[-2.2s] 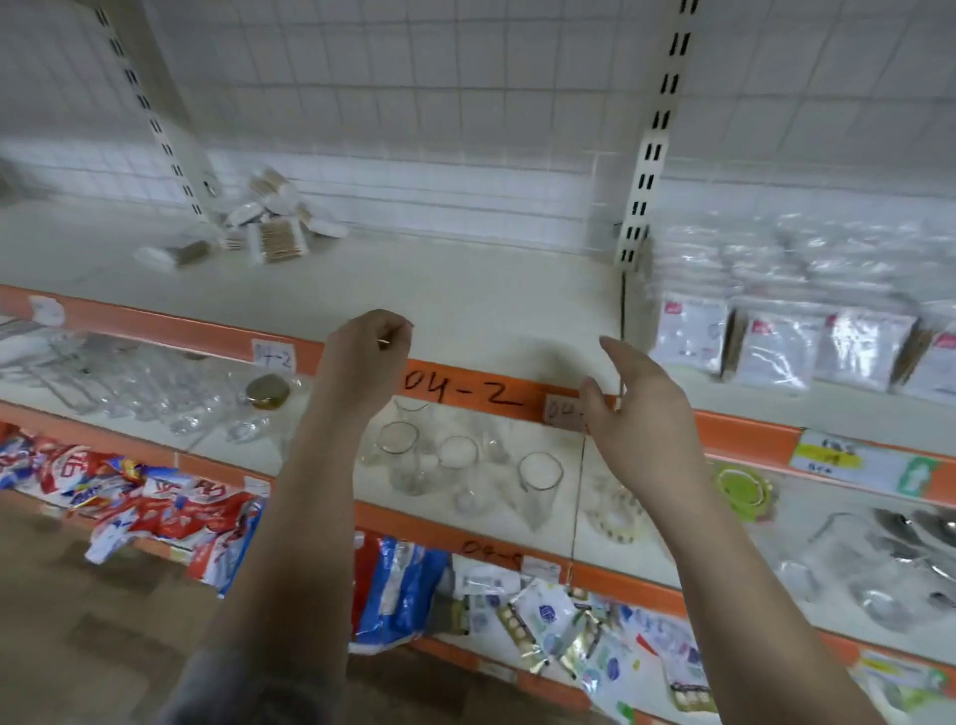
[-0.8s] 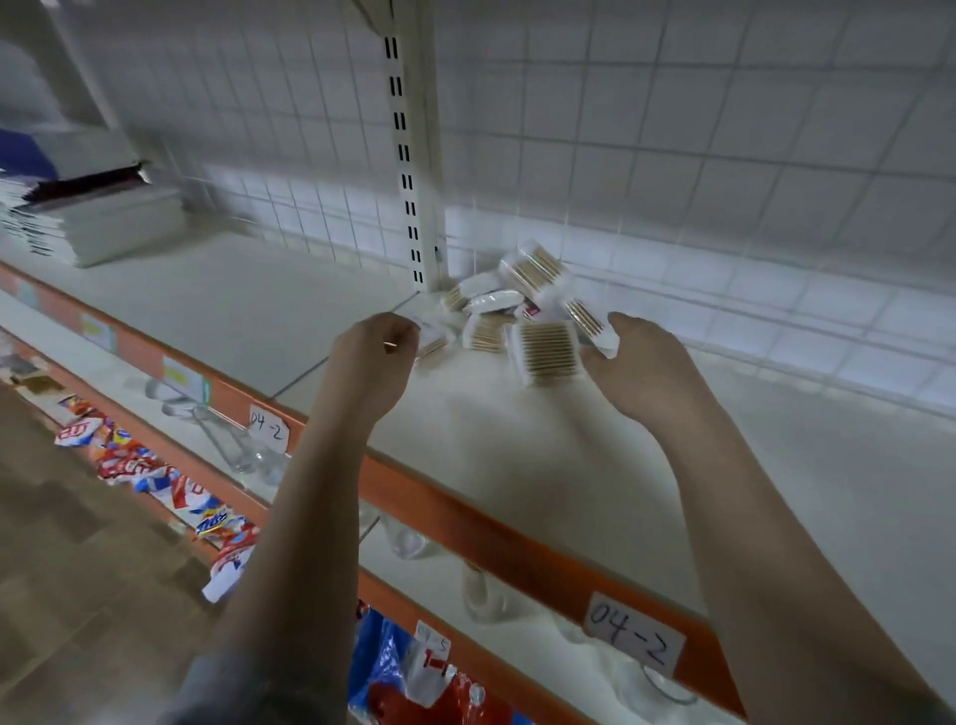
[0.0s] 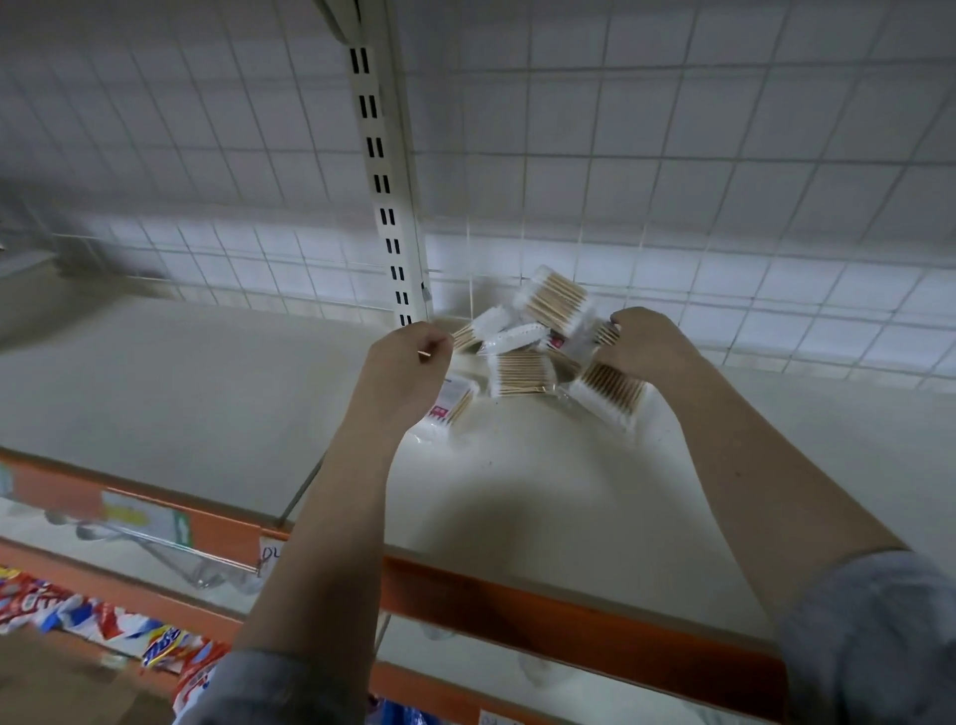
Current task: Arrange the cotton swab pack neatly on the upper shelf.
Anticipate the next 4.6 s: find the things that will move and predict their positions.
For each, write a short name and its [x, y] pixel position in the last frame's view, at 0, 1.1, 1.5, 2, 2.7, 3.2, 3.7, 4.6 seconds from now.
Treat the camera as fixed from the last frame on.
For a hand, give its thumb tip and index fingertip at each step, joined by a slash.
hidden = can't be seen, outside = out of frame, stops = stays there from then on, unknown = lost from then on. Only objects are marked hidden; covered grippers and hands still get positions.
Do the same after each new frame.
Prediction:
flat bag of cotton swabs: [602, 335] [682, 437] [712, 474] outside hidden hidden outside hidden
clear tub of cotton swabs: [554, 300] [583, 315] [593, 336] [737, 392] outside outside outside outside
left hand: [439, 335]/[452, 335] [595, 312]/[568, 309] [598, 314]/[585, 286] [749, 356]/[732, 321] outside outside outside unknown
right hand: [600, 348]/[610, 339] [710, 390]/[705, 435] [756, 428]/[730, 476] outside unknown

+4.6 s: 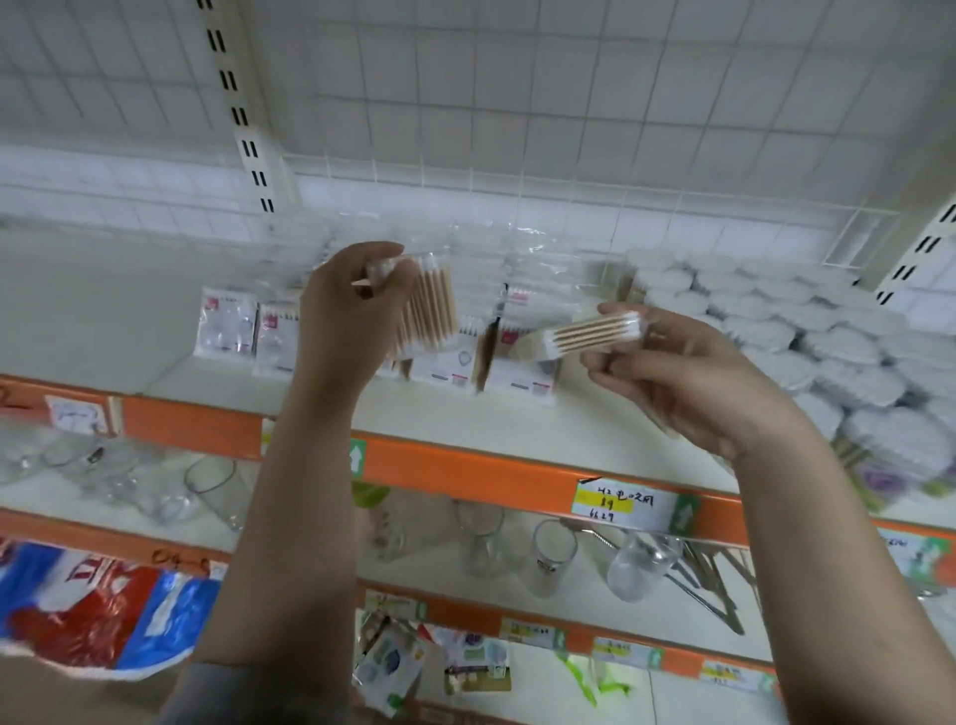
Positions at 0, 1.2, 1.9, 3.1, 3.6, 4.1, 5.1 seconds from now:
flat bag of cotton swabs: [583, 336] [503, 370] [524, 380] [524, 380] [524, 380] [524, 380] hidden
clear tub of cotton swabs: [423, 303] [410, 296] [674, 411] [705, 429] [705, 429] [705, 429] hidden
left hand: [403, 257]/[402, 243] [395, 249]/[401, 233] [663, 357]/[686, 334] [676, 380]/[677, 375] [651, 364]/[658, 367] [505, 344]/[521, 348] outside
right hand: [607, 360]/[592, 317] [512, 350]/[512, 320] [714, 427]/[742, 331] [766, 449]/[815, 389] [787, 435]/[817, 388] [708, 446]/[692, 412] outside/[58, 371]

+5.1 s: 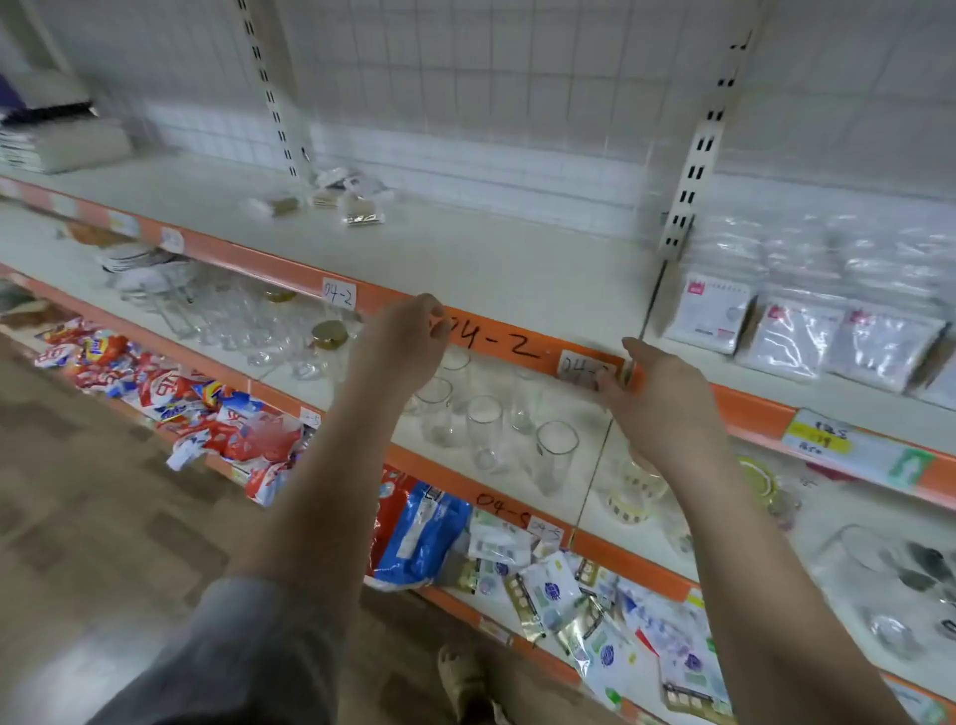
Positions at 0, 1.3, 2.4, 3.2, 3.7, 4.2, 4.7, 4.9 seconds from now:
flat bag of cotton swabs: [360, 212] [360, 212] [352, 212] [377, 226] [392, 256] [515, 369] [753, 524] [882, 525]
flat bag of cotton swabs: [273, 205] [273, 205] [267, 182] [285, 181] [324, 200] [424, 262] [611, 318] [742, 327]
left hand: [441, 309]/[439, 308] [254, 187]/[257, 184] [264, 165]/[266, 152] [287, 161]/[288, 168] [331, 171]/[332, 174] [435, 223]/[443, 217] [644, 268]/[647, 260] [779, 282]/[777, 275]
right hand: [607, 366]/[621, 333] [323, 205]/[347, 194] [340, 226]/[345, 205] [379, 201]/[373, 211] [386, 226]/[396, 238] [519, 331]/[534, 338] [797, 487]/[810, 490] [955, 496]/[954, 505]

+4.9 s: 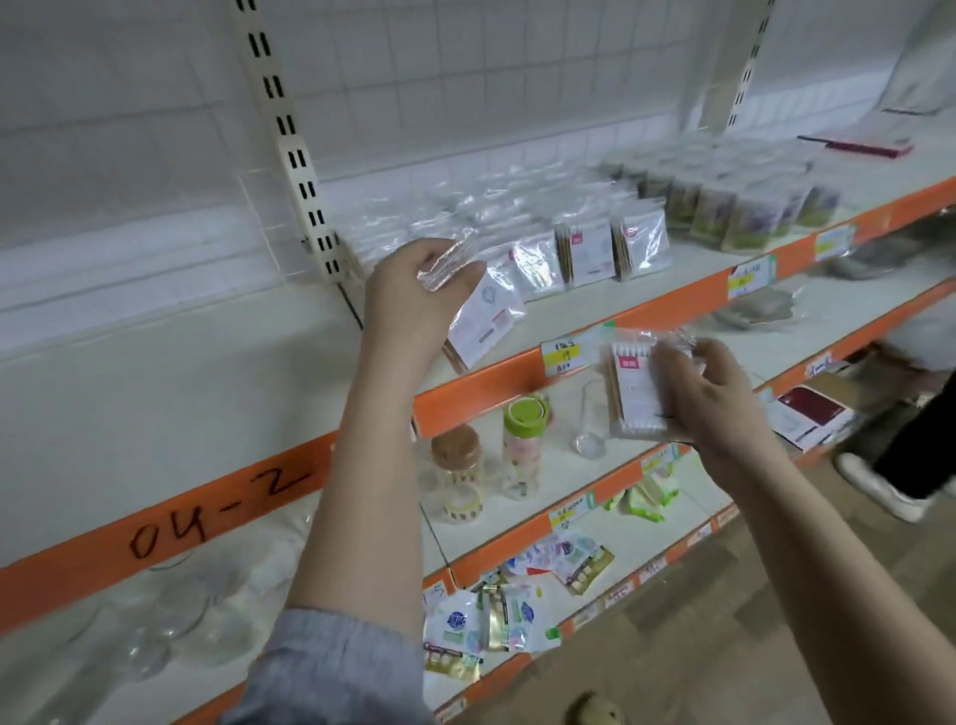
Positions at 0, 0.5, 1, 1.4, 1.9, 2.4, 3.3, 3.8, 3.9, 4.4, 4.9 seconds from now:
flat bag of cotton swabs: [645, 386] [688, 264] [698, 226] [682, 229] [662, 248] [662, 249] [670, 243] [672, 243] [672, 243] [672, 243] hidden
flat bag of cotton swabs: [482, 312] [559, 223] [600, 240] [620, 254] [607, 247] [621, 246] [603, 258] [605, 258] [605, 258] [605, 258] hidden
left hand: [479, 259]/[473, 254] [567, 176]/[555, 172] [594, 198]/[579, 195] [609, 212]/[583, 210] [600, 208]/[579, 206] [623, 222]/[614, 213] [600, 261]/[572, 215] [572, 238]/[544, 226] [564, 245]/[537, 235] [393, 358]/[367, 347] [46, 590]/[29, 565]
right hand: [666, 340]/[663, 345] [702, 217]/[699, 238] [697, 195]/[706, 202] [685, 213]/[683, 198] [661, 241]/[663, 214] [687, 221]/[688, 194] [665, 261]/[661, 213] [690, 221]/[690, 196] [689, 227]/[682, 211] [562, 346]/[545, 341] [310, 464]/[296, 443]

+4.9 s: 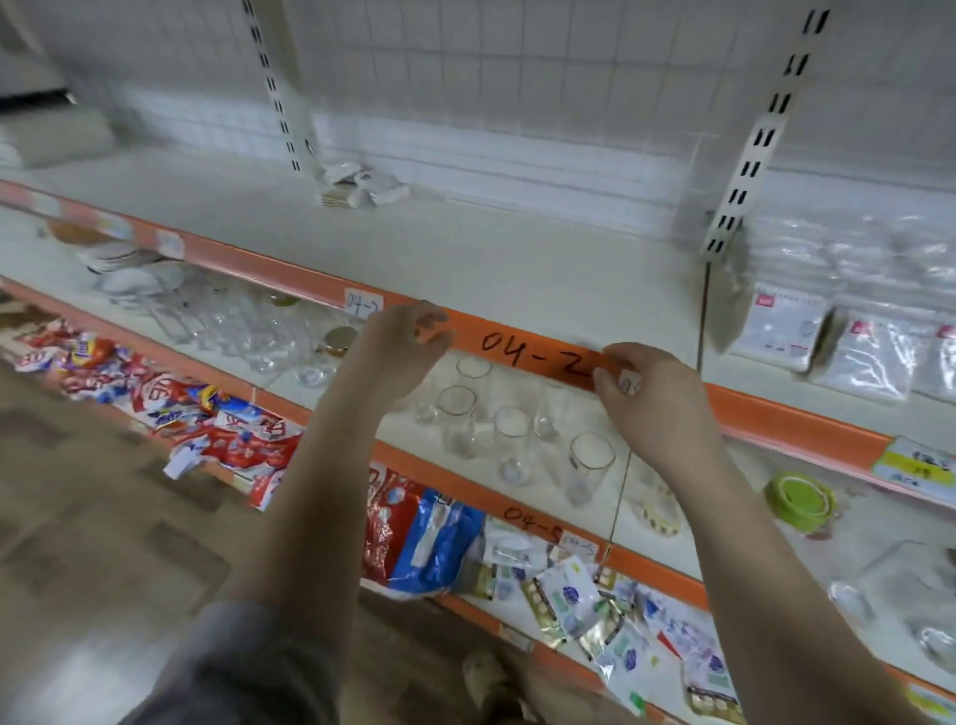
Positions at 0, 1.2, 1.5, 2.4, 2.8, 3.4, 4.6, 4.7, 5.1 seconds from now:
flat bag of cotton swabs: [382, 187] [382, 187] [382, 187] [378, 187] [381, 179] [354, 184] [506, 370] [554, 403] [804, 474]
flat bag of cotton swabs: [339, 172] [339, 172] [339, 172] [339, 172] [334, 179] [324, 160] [471, 268] [503, 280] [674, 282]
left hand: [451, 325]/[449, 310] [294, 170]/[298, 166] [279, 157]/[286, 153] [287, 159]/[294, 154] [310, 174]/[320, 156] [303, 157]/[297, 162] [441, 242]/[435, 253] [471, 255]/[466, 266] [647, 256]/[646, 269]
right hand: [601, 366]/[600, 348] [377, 187]/[397, 182] [350, 179]/[376, 175] [359, 180]/[385, 188] [367, 169]/[394, 176] [333, 173]/[369, 196] [519, 337]/[515, 355] [571, 367]/[564, 385] [828, 442]/[817, 456]

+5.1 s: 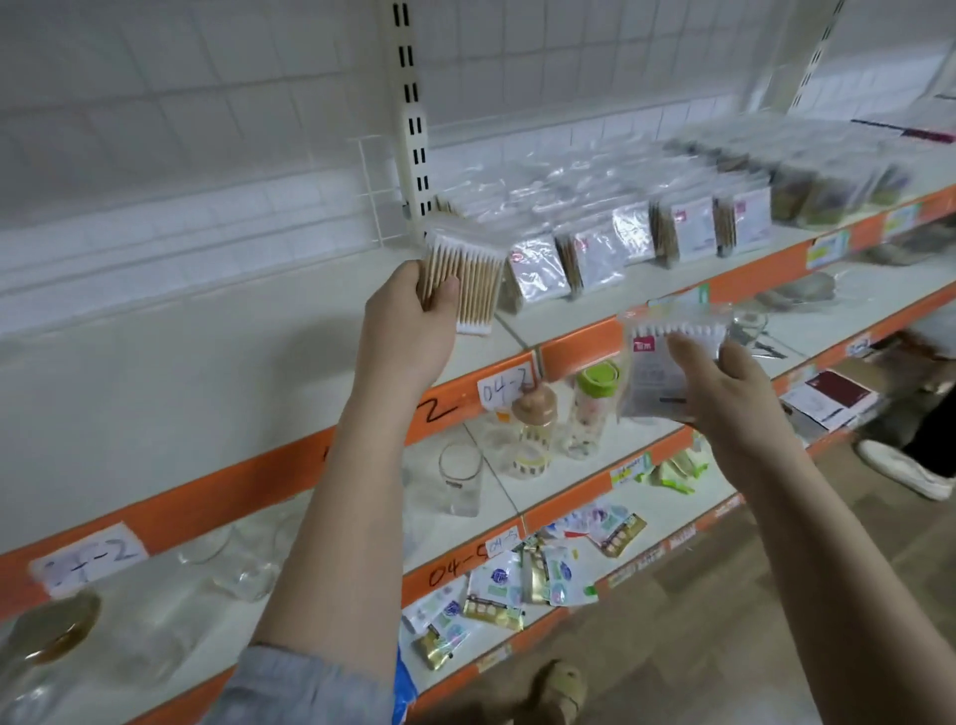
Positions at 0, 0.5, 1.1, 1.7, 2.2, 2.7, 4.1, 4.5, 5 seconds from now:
flat bag of cotton swabs: [669, 365] [681, 234] [681, 214] [656, 236] [706, 221] [706, 221] hidden hidden hidden
flat bag of cotton swabs: [463, 280] [537, 177] [562, 187] [571, 205] [623, 214] [647, 204] [664, 251] stops
left hand: [445, 270]/[446, 282] [527, 166]/[528, 174] [556, 177]/[546, 196] [564, 196]/[562, 219] [633, 211]/[621, 205] [651, 225]/[619, 228] [567, 229]/[562, 228] [530, 271]/[519, 270] [369, 409]/[364, 401]
right hand: [667, 334]/[669, 348] [682, 208]/[693, 238] [665, 205]/[685, 180] [652, 233]/[648, 211] [657, 154]/[643, 181] [658, 179]/[648, 169] [701, 213]/[675, 188] [704, 246]/[671, 227] [585, 373]/[555, 319]

